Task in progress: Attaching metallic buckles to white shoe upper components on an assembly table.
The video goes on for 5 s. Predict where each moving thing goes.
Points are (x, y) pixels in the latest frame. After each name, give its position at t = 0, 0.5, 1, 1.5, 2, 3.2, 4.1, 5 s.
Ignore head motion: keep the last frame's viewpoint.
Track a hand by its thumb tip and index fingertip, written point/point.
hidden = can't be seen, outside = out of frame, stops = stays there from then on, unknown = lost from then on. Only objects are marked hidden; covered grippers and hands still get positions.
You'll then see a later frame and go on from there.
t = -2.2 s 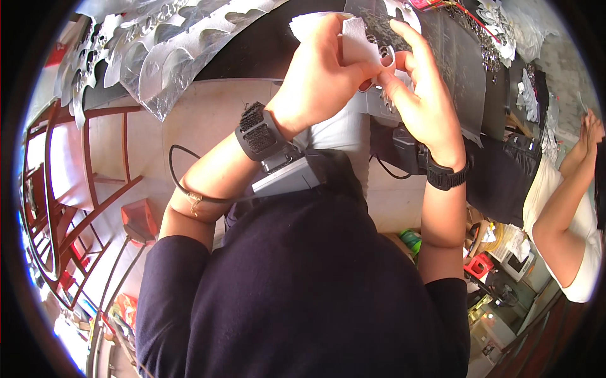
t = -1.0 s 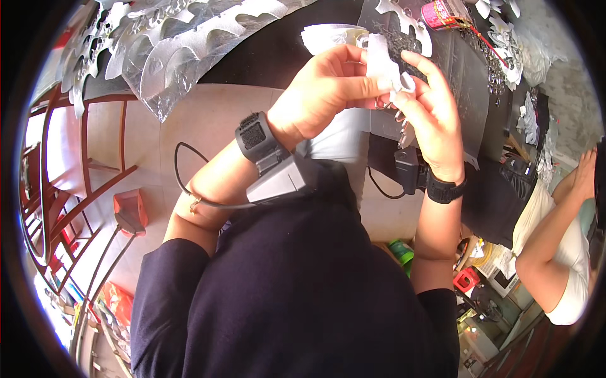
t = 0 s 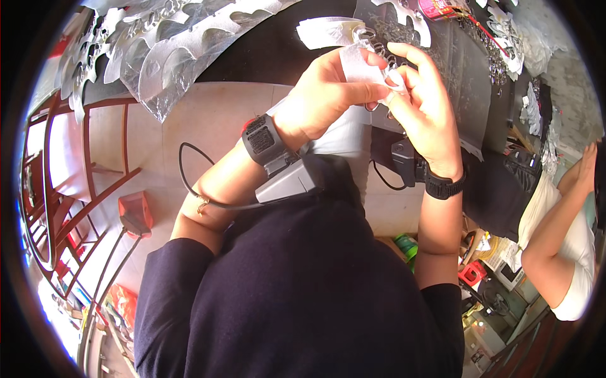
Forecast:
white shoe upper with metal ring buckles: (388, 81) (382, 82) (378, 76) (384, 73) (380, 68) (377, 71) (378, 74) (387, 84)
left hand: (383, 92)/(384, 66) (381, 82)/(372, 62) (376, 74)/(371, 61) (382, 84)/(367, 57) (382, 78)/(370, 48) (369, 80)/(363, 62) (368, 82)/(355, 59) (377, 97)/(364, 69)
right hand: (389, 92)/(392, 50) (396, 86)/(387, 51) (397, 93)/(405, 79) (390, 101)/(398, 99) (395, 92)/(412, 74) (380, 92)/(412, 66) (399, 116)/(431, 94) (384, 106)/(422, 80)

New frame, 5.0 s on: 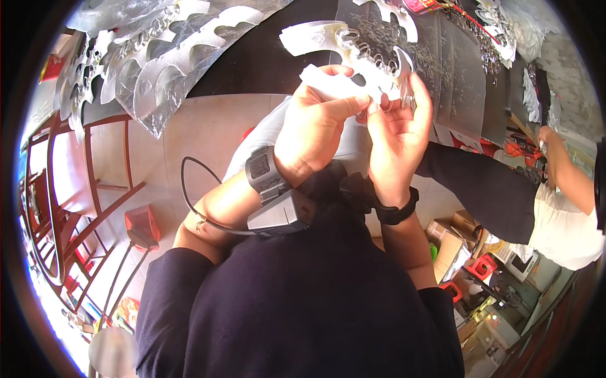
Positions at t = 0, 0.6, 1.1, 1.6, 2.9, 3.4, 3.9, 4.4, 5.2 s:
white shoe upper with metal ring buckles: (373, 83) (376, 80) (380, 80) (362, 69) (371, 66) stops
left hand: (363, 97)/(349, 70) (366, 98)/(365, 75) (373, 112)/(376, 76) (348, 74)/(350, 68) (371, 69)/(362, 57) (369, 70)/(362, 47) (370, 72)/(365, 51) (375, 80)/(363, 49) (372, 76)/(353, 51)
right hand: (373, 106)/(409, 75) (394, 97)/(417, 72) (401, 96)/(420, 72) (368, 126)/(391, 90) (390, 77)/(397, 63) (386, 73)/(392, 39) (389, 74)/(391, 32) (391, 75)/(389, 37) (385, 74)/(395, 35)

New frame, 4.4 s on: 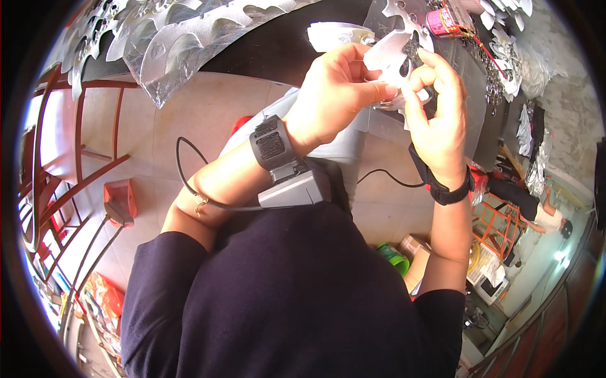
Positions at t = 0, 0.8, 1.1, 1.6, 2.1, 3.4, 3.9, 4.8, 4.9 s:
white shoe upper with metal ring buckles: (396, 79) (390, 78) (392, 80) (390, 78) (384, 80) (386, 81) (389, 84) (395, 94) (395, 95)
left hand: (394, 92)/(388, 61) (391, 87)/(376, 60) (389, 87)/(379, 60) (384, 88)/(367, 67) (385, 83)/(377, 58) (386, 91)/(379, 60) (389, 95)/(377, 64) (393, 89)/(389, 60) (392, 89)/(388, 60)
right hand: (408, 91)/(418, 56) (403, 88)/(424, 55) (402, 90)/(415, 65) (400, 91)/(417, 62) (400, 91)/(412, 58) (397, 96)/(409, 63) (400, 96)/(423, 64) (416, 95)/(409, 67) (415, 96)/(409, 67)

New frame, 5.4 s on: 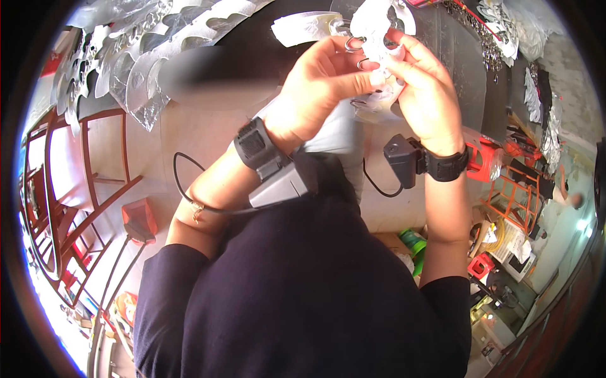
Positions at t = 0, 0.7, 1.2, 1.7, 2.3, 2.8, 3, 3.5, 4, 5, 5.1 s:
white shoe upper with metal ring buckles: (381, 68) (374, 68) (383, 74) (372, 70) (378, 71) (388, 65) (389, 71) (394, 78) (398, 72) (382, 62) (378, 62)
left hand: (374, 73)/(365, 48) (368, 87)/(358, 57) (372, 97)/(369, 71) (365, 71)/(358, 57) (371, 73)/(368, 58) (376, 71)/(367, 54) (377, 94)/(369, 72) (378, 101)/(374, 73) (379, 95)/(377, 71) (380, 81)/(367, 59) (377, 82)/(362, 58)
right hand: (392, 58)/(379, 33) (382, 63)/(374, 57) (394, 52)/(388, 33) (397, 73)/(389, 53) (389, 78)/(380, 58) (392, 70)/(390, 50) (402, 65)/(399, 46) (395, 87)/(391, 58) (393, 92)/(405, 60) (394, 81)/(415, 60) (392, 80)/(409, 57)

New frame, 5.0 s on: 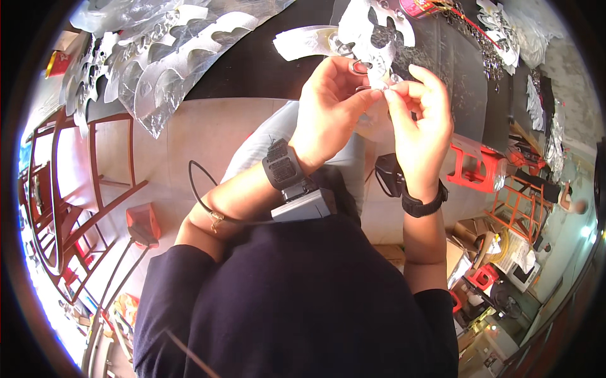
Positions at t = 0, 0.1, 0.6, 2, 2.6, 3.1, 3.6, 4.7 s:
white shoe upper with metal ring buckles: (379, 74) (375, 74) (376, 79) (377, 72) (373, 81) (365, 79) (369, 80) (361, 73)
left hand: (377, 92)/(364, 71) (374, 93)/(359, 71) (372, 99)/(357, 72) (373, 98)/(362, 70) (370, 102)/(357, 72) (367, 91)/(349, 68) (363, 83)/(360, 74) (363, 82)/(346, 71)
right hand: (391, 93)/(410, 70) (388, 92)/(405, 68) (385, 94)/(397, 65) (385, 87)/(402, 67) (378, 88)/(393, 62) (377, 101)/(389, 68) (381, 100)/(388, 64) (381, 92)/(408, 53)

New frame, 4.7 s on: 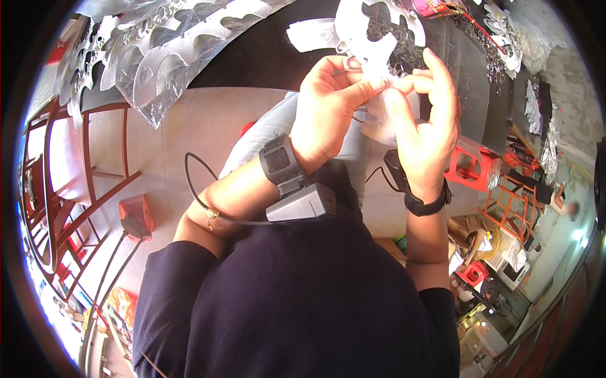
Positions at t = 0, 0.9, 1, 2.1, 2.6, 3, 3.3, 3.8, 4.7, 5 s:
white shoe upper with metal ring buckles: (378, 70) (382, 72) (383, 73) (374, 72) (369, 74) (368, 71) (372, 73) (374, 76) (367, 80) (369, 81)
left hand: (379, 80)/(361, 67) (378, 88)/(359, 74) (378, 87)/(359, 73) (378, 87)/(354, 73) (374, 87)/(351, 65) (378, 85)/(354, 61) (375, 88)/(351, 71) (376, 94)/(352, 76) (370, 93)/(353, 68) (373, 98)/(358, 73)
right hand: (396, 91)/(427, 55) (391, 98)/(409, 65) (392, 97)/(411, 64) (389, 95)/(401, 61) (412, 87)/(437, 61) (390, 92)/(416, 55) (388, 94)/(406, 58) (386, 98)/(403, 74) (377, 99)/(392, 61) (380, 104)/(384, 68)

